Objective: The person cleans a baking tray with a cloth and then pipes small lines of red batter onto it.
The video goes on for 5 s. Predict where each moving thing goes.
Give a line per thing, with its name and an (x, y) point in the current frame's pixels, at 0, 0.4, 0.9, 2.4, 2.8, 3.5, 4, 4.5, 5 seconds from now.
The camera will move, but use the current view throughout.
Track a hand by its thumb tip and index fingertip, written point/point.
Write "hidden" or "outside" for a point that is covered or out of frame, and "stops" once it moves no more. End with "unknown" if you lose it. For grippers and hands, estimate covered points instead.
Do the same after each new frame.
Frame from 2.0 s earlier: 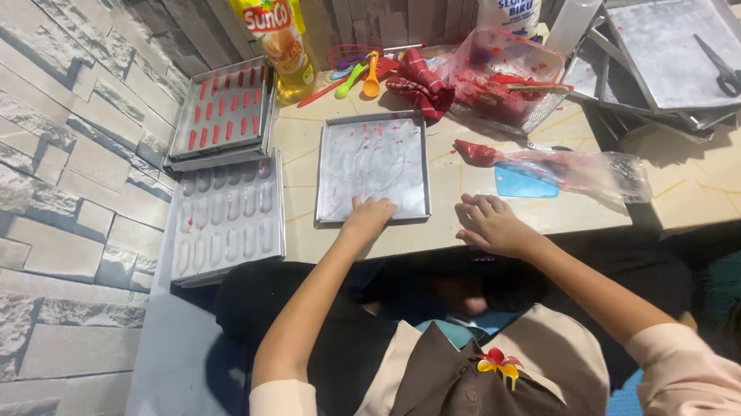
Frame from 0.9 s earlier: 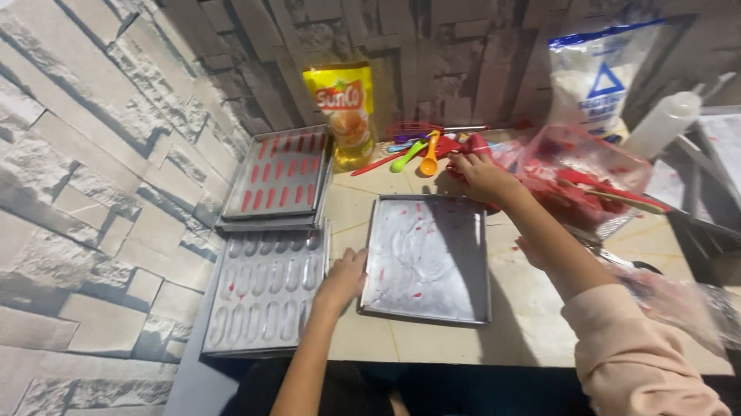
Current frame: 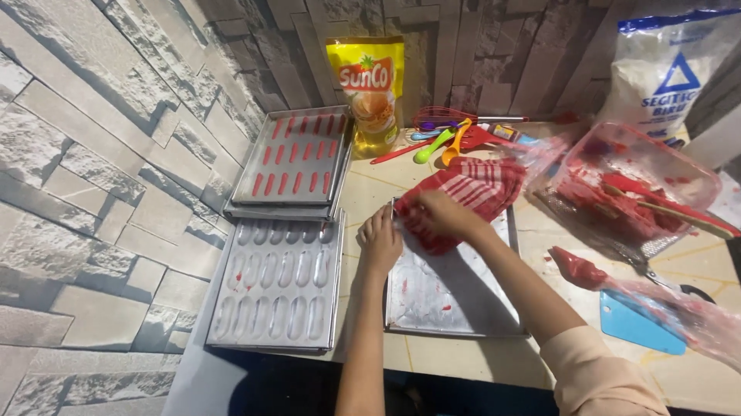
square metal baking tray: (454, 272) (452, 266) (459, 257) (455, 264) (458, 261) (459, 258) (455, 252) stops
red striped cloth: (461, 199) (462, 194) (462, 194) (465, 239) (526, 237) (465, 231) (426, 219) (459, 286) (434, 215)
right hand: (417, 216)/(409, 205) (416, 229)/(406, 213) (414, 239)/(406, 217) (514, 278)/(504, 279) (562, 188)/(547, 177) (477, 241)/(462, 216) (417, 233)/(412, 208) (458, 314)/(441, 291) (425, 231)/(418, 204)

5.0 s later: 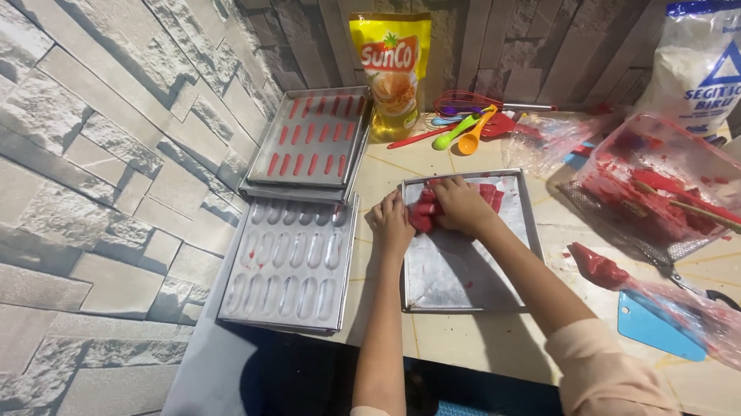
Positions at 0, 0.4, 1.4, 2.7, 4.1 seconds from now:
red striped cloth: (452, 203) (459, 263) (467, 286) (483, 205) (475, 203)
right hand: (440, 219)/(435, 191) (451, 287)/(437, 267) (463, 318)/(444, 298) (479, 220)/(472, 192) (465, 217)/(462, 191)

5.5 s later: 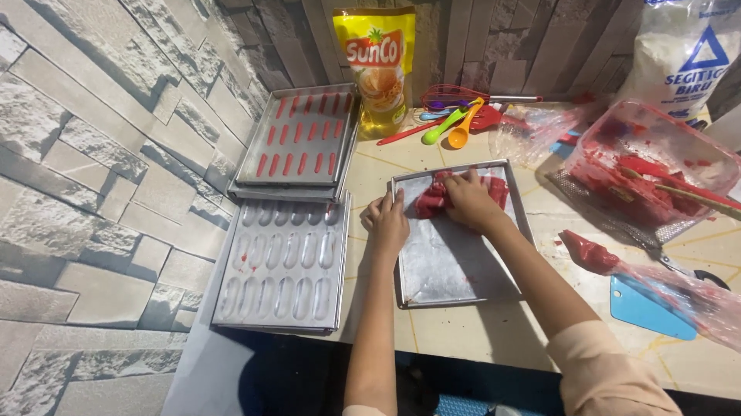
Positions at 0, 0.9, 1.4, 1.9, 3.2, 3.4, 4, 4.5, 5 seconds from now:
square metal baking tray: (462, 235) (443, 236) (457, 245) (479, 267) (476, 253) (465, 251) (473, 257) (476, 266) (469, 260)
red striped cloth: (461, 194) (542, 263) (565, 262) (558, 261) (536, 222) (517, 223) (474, 259) (481, 290) (472, 204)
left hand: (400, 215)/(403, 193) (389, 218)/(393, 194) (411, 283)/(407, 270) (481, 308)/(484, 282) (422, 281)/(420, 257) (425, 292)/(423, 272) (438, 294)/(428, 271) (453, 284)/(440, 262) (400, 249)/(398, 228)
right hand: (450, 212)/(445, 183) (564, 246)/(555, 234) (591, 237)/(568, 232) (565, 248)/(561, 241) (563, 216)/(557, 175) (520, 220)/(504, 192) (484, 259)/(491, 231) (472, 280)/(473, 254) (468, 218)/(454, 176)

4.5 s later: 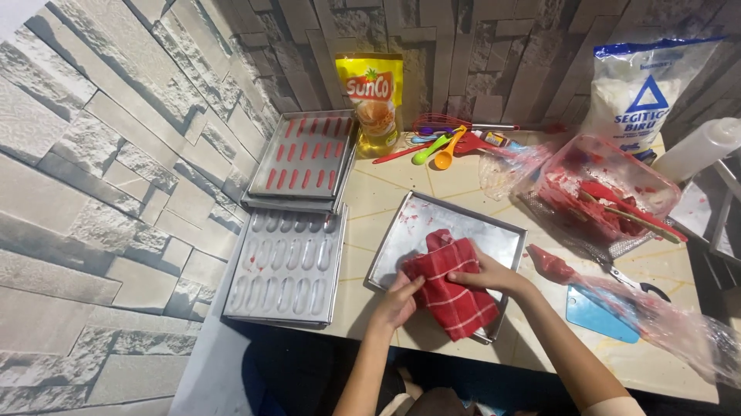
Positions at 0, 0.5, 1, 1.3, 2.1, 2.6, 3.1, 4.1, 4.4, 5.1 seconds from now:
square metal baking tray: (448, 263) (447, 261) (449, 261) (448, 260) (449, 260) (451, 269) (455, 270) (447, 268) (426, 229) (440, 228)
red striped cloth: (452, 284) (447, 211) (423, 254) (422, 234) (421, 229) (435, 244) (427, 241) (494, 250) (505, 248) (567, 245)
left hand: (427, 278)/(418, 260) (387, 251)/(386, 233) (386, 258)/(384, 233) (382, 252)/(387, 234) (384, 251)/(387, 237) (385, 252)/(391, 232) (388, 254)/(389, 252) (387, 250)/(391, 235) (381, 254)/(373, 228) (388, 253)/(379, 225)
right hand: (443, 275)/(447, 254) (444, 223)/(432, 187) (410, 267)/(402, 256) (412, 237)/(400, 227) (412, 242)/(401, 222) (432, 262)/(414, 234) (413, 251)/(407, 230) (489, 252)/(490, 223) (529, 214)/(514, 214) (584, 205)/(566, 205)

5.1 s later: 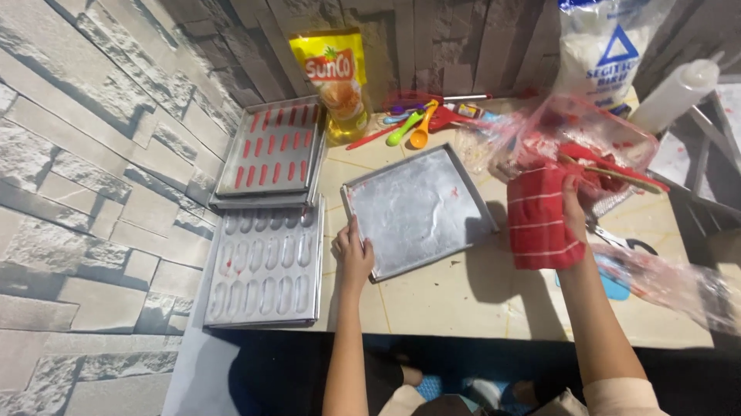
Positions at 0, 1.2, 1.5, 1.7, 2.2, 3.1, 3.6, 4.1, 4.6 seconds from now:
square metal baking tray: (418, 211) (429, 221) (429, 221) (429, 221) (423, 218) (433, 232) stops
red striped cloth: (543, 217) (585, 245) (580, 245) (576, 243) (573, 242) (570, 240) (514, 221) (493, 204) (493, 220)
left hand: (367, 242)/(356, 215) (319, 267)/(320, 235) (317, 255)/(324, 231) (332, 235)/(337, 217) (372, 264)/(381, 246) (404, 302)/(419, 284) (386, 217)/(369, 196) (381, 214)/(378, 198) (380, 212)/(377, 195)
right hand: (557, 176)/(540, 177) (574, 255)/(565, 234) (590, 250)/(570, 230) (603, 239)/(592, 218) (589, 196)/(586, 186) (578, 207)/(574, 170) (479, 190)/(484, 160) (428, 194)/(431, 175) (439, 228)/(423, 206)

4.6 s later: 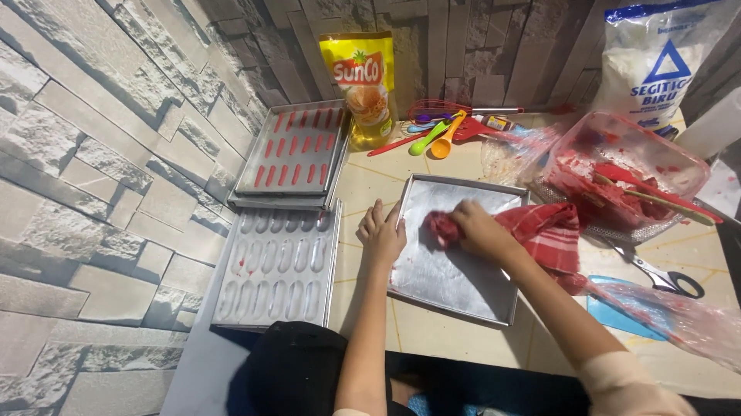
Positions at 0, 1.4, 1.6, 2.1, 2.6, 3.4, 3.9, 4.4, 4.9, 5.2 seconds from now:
red striped cloth: (523, 237) (521, 238) (507, 255) (516, 225) (499, 251) (487, 261) (499, 252) (496, 251) (555, 190) (530, 106)
left hand: (403, 221)/(401, 203) (404, 220)/(401, 205) (405, 218)/(402, 200) (404, 218)/(404, 206) (401, 218)/(402, 206) (410, 219)/(407, 207) (408, 219)/(404, 208) (407, 218)/(404, 209) (406, 221)/(403, 208) (407, 222)/(401, 219)
right hand: (464, 242)/(449, 218) (457, 240)/(445, 218) (453, 286)/(429, 269) (446, 224)/(439, 207) (444, 287)/(423, 274) (423, 291)/(400, 279) (443, 276)/(417, 257) (440, 292)/(417, 284) (527, 160)/(491, 154) (570, 105)/(557, 47)

